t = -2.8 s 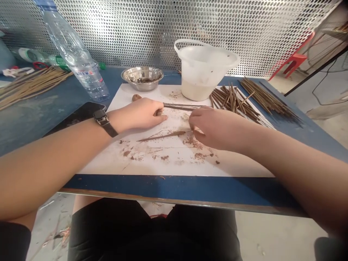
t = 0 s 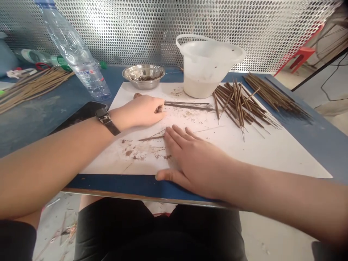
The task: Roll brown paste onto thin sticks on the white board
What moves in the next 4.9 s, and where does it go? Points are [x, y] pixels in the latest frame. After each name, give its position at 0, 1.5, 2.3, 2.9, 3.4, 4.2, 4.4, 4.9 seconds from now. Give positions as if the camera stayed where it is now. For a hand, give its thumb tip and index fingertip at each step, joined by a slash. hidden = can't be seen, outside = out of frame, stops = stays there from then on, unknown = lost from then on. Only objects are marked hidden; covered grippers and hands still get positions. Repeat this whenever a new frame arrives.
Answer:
thin stick coated in brown paste: [178, 133] [182, 132] [182, 128] [185, 134] [185, 129] [184, 126] [183, 125] [168, 135]
right hand: [153, 175]/[160, 134] [161, 171]/[167, 132] [155, 162]/[166, 127] [162, 168]/[167, 131] [161, 162]/[170, 127] [196, 127]/[199, 127] [196, 124]/[200, 129] [174, 139]/[176, 136]

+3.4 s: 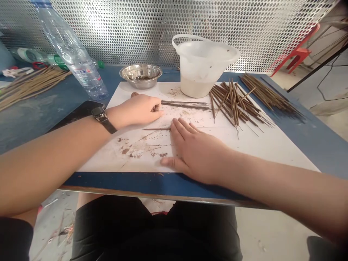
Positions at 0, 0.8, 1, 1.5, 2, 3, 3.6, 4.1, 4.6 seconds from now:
thin stick coated in brown paste: [181, 128] [181, 125] [180, 125] [165, 134] [164, 133] [168, 133] [168, 131] [170, 133] [174, 135]
right hand: [158, 160]/[167, 126] [193, 126]/[196, 126] [192, 123]/[197, 128] [171, 137]/[173, 135] [139, 176]/[150, 134] [145, 161]/[156, 126] [139, 171]/[152, 128] [147, 174]/[155, 131] [153, 175]/[160, 132]

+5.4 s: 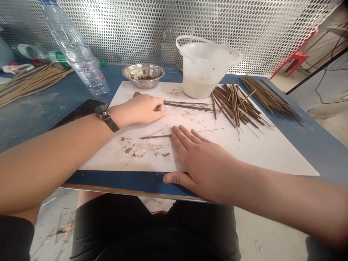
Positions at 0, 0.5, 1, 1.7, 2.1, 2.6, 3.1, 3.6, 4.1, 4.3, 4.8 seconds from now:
thin stick coated in brown paste: [178, 134] [178, 131] [180, 131] [182, 129] [181, 129] [164, 133] [164, 136] [166, 132] [167, 131] [168, 136] [169, 136]
right hand: [158, 172]/[166, 132] [151, 159]/[161, 127] [151, 167]/[161, 129] [159, 156]/[168, 123] [196, 128]/[206, 129] [190, 128]/[190, 131] [141, 187]/[146, 140] [145, 176]/[150, 133] [154, 173]/[154, 131] [159, 180]/[157, 136] [162, 181]/[159, 136]

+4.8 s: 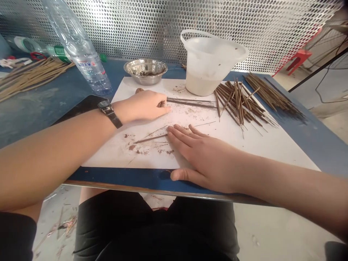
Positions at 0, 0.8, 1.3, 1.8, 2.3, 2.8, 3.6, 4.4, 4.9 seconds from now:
thin stick coated in brown paste: [172, 133] [173, 129] [173, 126] [177, 134] [178, 133] [179, 134] [177, 125] [181, 128] [179, 122]
right hand: [167, 178]/[162, 134] [169, 167]/[164, 126] [167, 153]/[165, 121] [160, 186]/[161, 135] [167, 177]/[165, 133] [175, 180]/[169, 135] [170, 153]/[167, 121] [181, 163]/[173, 125] [166, 142]/[164, 111]

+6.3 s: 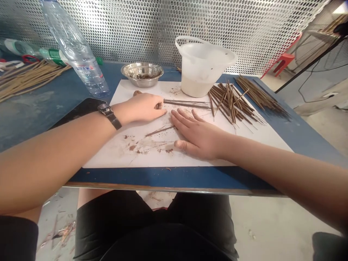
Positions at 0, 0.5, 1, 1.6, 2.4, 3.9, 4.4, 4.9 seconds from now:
thin stick coated in brown paste: [179, 125] [179, 123] [181, 126] [181, 123] [162, 133] [170, 138] [169, 137] [170, 131]
right hand: [171, 150]/[168, 118] [172, 143]/[168, 116] [180, 150]/[173, 118] [195, 120]/[188, 109] [168, 129]/[168, 130] [162, 184]/[158, 134] [167, 175]/[160, 128] [165, 163]/[161, 123]

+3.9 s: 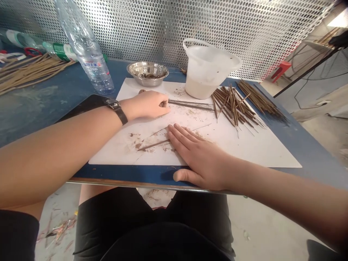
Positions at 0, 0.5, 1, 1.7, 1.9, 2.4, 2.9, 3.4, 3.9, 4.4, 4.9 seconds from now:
thin stick coated in brown paste: [175, 138] [174, 136] [175, 130] [180, 134] [180, 133] [182, 139] [181, 135] [180, 129] [181, 129] [184, 133] [187, 136]
right hand: [168, 182]/[162, 133] [172, 173]/[164, 128] [170, 162]/[166, 123] [179, 166]/[172, 124] [182, 158]/[173, 121] [167, 187]/[165, 135] [171, 171]/[166, 128] [168, 157]/[164, 120] [171, 154]/[166, 119] [178, 163]/[174, 124] [188, 173]/[179, 128]

